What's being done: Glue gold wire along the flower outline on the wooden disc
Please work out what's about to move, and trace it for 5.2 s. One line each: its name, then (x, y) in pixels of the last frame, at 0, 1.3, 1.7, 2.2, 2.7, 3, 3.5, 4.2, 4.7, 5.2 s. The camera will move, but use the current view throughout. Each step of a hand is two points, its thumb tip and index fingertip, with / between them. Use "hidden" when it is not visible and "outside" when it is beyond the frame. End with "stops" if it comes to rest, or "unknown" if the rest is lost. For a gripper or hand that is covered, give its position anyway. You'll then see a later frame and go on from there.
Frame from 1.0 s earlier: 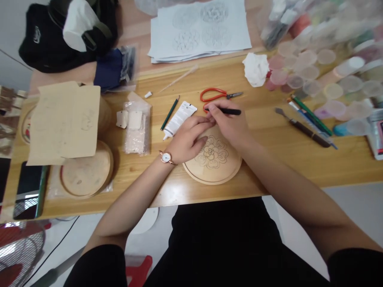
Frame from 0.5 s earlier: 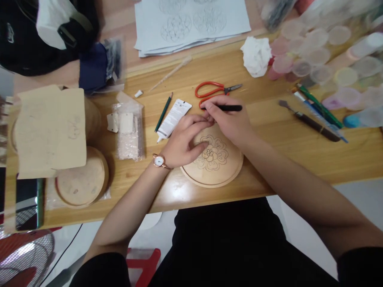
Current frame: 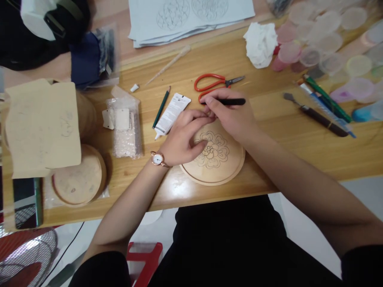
black tweezers: (229, 101) (230, 102) (229, 102) (229, 102) (228, 103) (228, 104) (233, 103) (268, 109) (253, 106) (253, 106)
left hand: (206, 141)/(214, 121) (204, 141)/(215, 122) (202, 140)/(216, 123) (203, 141)/(215, 122) (205, 141)/(214, 122) (205, 141)/(216, 123) (203, 142)/(215, 122) (204, 144)/(213, 125) (199, 139)/(206, 107) (193, 138)/(201, 108)
right hand: (203, 99)/(202, 106) (202, 99)/(204, 106) (203, 98)/(203, 105) (201, 100)/(202, 106) (203, 102)/(202, 106) (203, 102)/(202, 106) (204, 99)/(202, 100) (256, 118)/(248, 110) (256, 120)/(232, 113) (218, 111)/(208, 115)

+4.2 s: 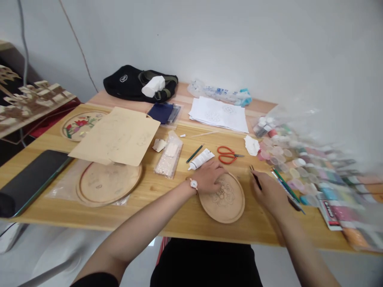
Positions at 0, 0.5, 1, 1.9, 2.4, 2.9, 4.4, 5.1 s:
black tweezers: (256, 179) (249, 173) stops
left hand: (220, 185)/(228, 175) (220, 180)/(229, 163) (217, 178)/(227, 162) (221, 167)/(221, 170) (220, 173)/(219, 176) stops
right hand: (253, 180)/(247, 174) (253, 181)/(238, 172) (231, 168)/(224, 168) (226, 166)/(222, 166) (223, 173)/(220, 174) (226, 168)/(224, 171) (223, 171)/(222, 173) (223, 172)/(222, 175)

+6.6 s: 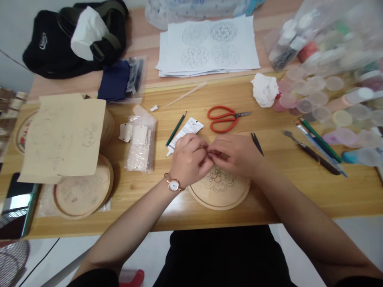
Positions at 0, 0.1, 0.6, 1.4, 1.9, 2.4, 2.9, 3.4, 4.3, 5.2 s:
thin gold wire piece: (207, 149) (207, 149) (207, 146) (211, 143) (208, 146) (210, 147) (220, 158) stops
left hand: (207, 153)/(207, 159) (207, 153)/(207, 159) (205, 151)/(204, 159) (209, 147)/(211, 143) (209, 149)/(207, 153) (206, 148)/(204, 154) (210, 154)/(217, 155) (210, 154)/(216, 160) (210, 158)/(214, 167) (209, 156)/(218, 162)
right hand: (211, 153)/(210, 156) (211, 152)/(211, 156) (214, 149)/(210, 150) (216, 143)/(211, 146) (212, 147)/(209, 149) (218, 147)/(217, 149) (226, 164)/(224, 166) (222, 162)/(221, 165) stops

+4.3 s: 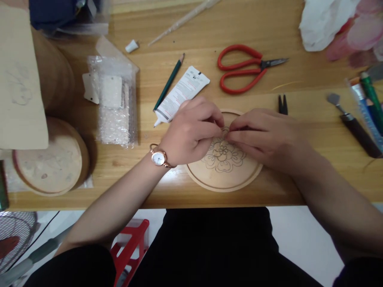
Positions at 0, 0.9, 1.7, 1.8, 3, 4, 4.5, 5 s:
thin gold wire piece: (225, 132) (228, 131) (226, 131) (225, 130) (228, 123) (229, 114) stops
left hand: (216, 130)/(220, 143) (215, 128)/(226, 136) (225, 130)/(216, 137) (224, 129)/(214, 138) (222, 127)/(215, 136) (218, 125)/(215, 132) (222, 122)/(217, 127) (221, 120)/(217, 125)
right hand: (230, 138)/(228, 142) (231, 136)/(229, 142) (231, 132)/(226, 132) (232, 131)/(227, 131) (238, 125)/(232, 126) (241, 123)/(231, 120) (244, 120)/(230, 118) (245, 119)/(233, 118)

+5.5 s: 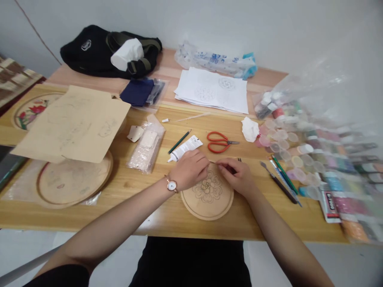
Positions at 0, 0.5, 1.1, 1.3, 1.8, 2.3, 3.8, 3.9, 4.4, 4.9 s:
thin gold wire piece: (213, 163) (214, 163) (215, 166) (212, 169) (209, 170) (209, 170) (208, 171) (208, 172) (212, 162) hidden
left hand: (207, 166)/(206, 168) (207, 166)/(208, 167) (214, 172)/(210, 172) (209, 167)/(209, 167) (201, 163)/(206, 170) (202, 164)/(205, 172) (202, 164)/(204, 171) (203, 164)/(204, 171) (203, 163)/(206, 166) (189, 155)/(184, 152)
right hand: (221, 166)/(215, 165) (222, 164)/(216, 166) (221, 168)/(214, 169) (218, 171)/(212, 173) (213, 171)/(208, 174) (213, 171)/(207, 171) (212, 174)/(212, 176) (212, 173)/(211, 175) (222, 164)/(216, 163) (240, 162)/(231, 154)

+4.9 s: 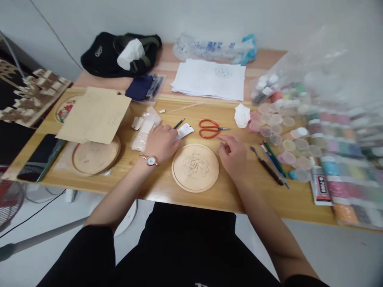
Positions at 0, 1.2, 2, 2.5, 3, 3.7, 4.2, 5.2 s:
white glue tube: (183, 131) (231, 140) (212, 139) (213, 147) (212, 148) (213, 147) (215, 146) (218, 147)
wooden disc with flower outline: (195, 168) (197, 168) (196, 174) (195, 176) (199, 176) stops
left hand: (178, 139)/(175, 137) (211, 181)/(194, 153) (173, 184)/(178, 168) (175, 181)/(177, 167) (188, 184)/(184, 173) stops
right hand: (223, 144)/(216, 138) (214, 150)/(215, 146) (195, 155)/(200, 152) (196, 160)/(199, 158) (196, 162)/(200, 161) (196, 162)/(199, 161) (201, 152)/(198, 148) (206, 147)/(204, 151)

